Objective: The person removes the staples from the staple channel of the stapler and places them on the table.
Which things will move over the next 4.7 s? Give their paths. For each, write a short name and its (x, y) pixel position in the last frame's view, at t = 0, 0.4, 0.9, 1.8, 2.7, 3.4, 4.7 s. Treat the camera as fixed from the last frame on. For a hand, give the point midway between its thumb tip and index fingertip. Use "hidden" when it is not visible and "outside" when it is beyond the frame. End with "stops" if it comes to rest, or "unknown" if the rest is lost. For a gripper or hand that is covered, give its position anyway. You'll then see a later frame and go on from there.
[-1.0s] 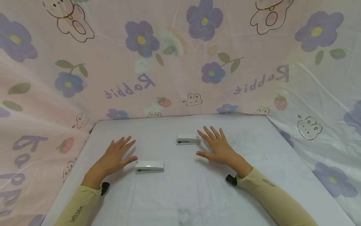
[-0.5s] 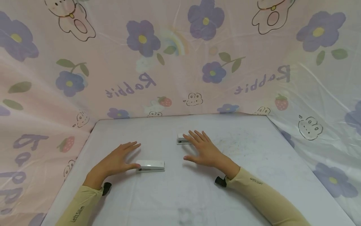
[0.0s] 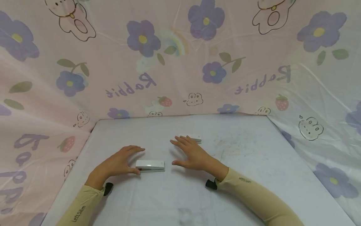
left hand: (143, 163) (142, 170) (141, 171) (141, 171) (141, 171) (142, 169) (141, 171)
right hand: (173, 153) (164, 159) (152, 166) (145, 168) (145, 167) (146, 165) (161, 161)

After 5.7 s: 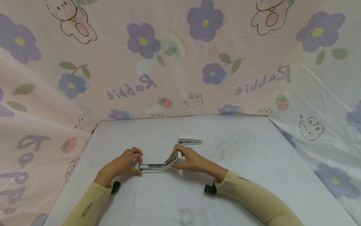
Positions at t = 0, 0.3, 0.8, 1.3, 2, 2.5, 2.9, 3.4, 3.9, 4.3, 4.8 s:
white stapler: (159, 168) (160, 168) (161, 168) (158, 168) (156, 166) stops
strip of silver staples: (152, 166) (152, 166) (152, 166) (152, 166) (152, 166) (150, 166) (150, 166) (146, 166) stops
right hand: (173, 163) (177, 165) (177, 167) (164, 164) (151, 172) (149, 173) (150, 171) (148, 169) (145, 168) (145, 166) (149, 166)

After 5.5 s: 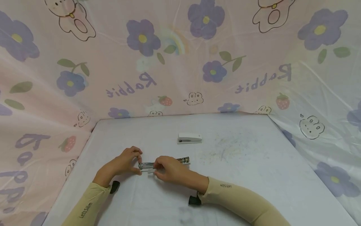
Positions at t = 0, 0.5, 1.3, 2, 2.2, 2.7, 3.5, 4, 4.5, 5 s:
white stapler: (152, 166) (158, 166) (161, 165) (165, 165) stops
strip of silver staples: (152, 173) (157, 178) (160, 180) stops
left hand: (141, 171) (141, 170) (141, 171) (145, 167) (147, 159) (157, 144) (174, 138) (176, 138) (179, 141) (179, 142)
right hand: (155, 173) (160, 180) (165, 183) (169, 181) (173, 174) (182, 153) (186, 136) stops

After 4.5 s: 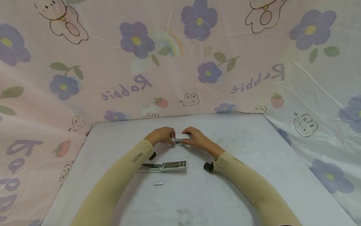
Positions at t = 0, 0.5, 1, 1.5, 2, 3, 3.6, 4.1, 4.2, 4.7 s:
white stapler: (183, 138) (184, 138) (185, 137) (186, 138) (189, 139) (195, 140) (196, 139) (196, 139) (196, 139) (193, 140)
right hand: (183, 139) (183, 139) (184, 139) (186, 135) (193, 132) (204, 131) (211, 135) (208, 134) (207, 133) (195, 137)

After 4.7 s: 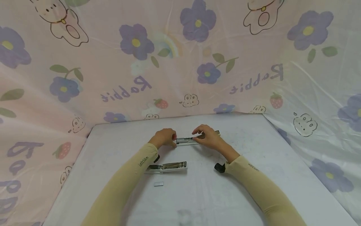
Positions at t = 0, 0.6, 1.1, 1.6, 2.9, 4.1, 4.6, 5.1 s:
strip of silver staples: (187, 139) (187, 139) (184, 140) (183, 140) (180, 140) (186, 147) (188, 149) (189, 149)
right hand: (195, 138) (187, 142) (186, 143) (185, 143) (183, 139) (190, 146) (192, 149) (193, 150)

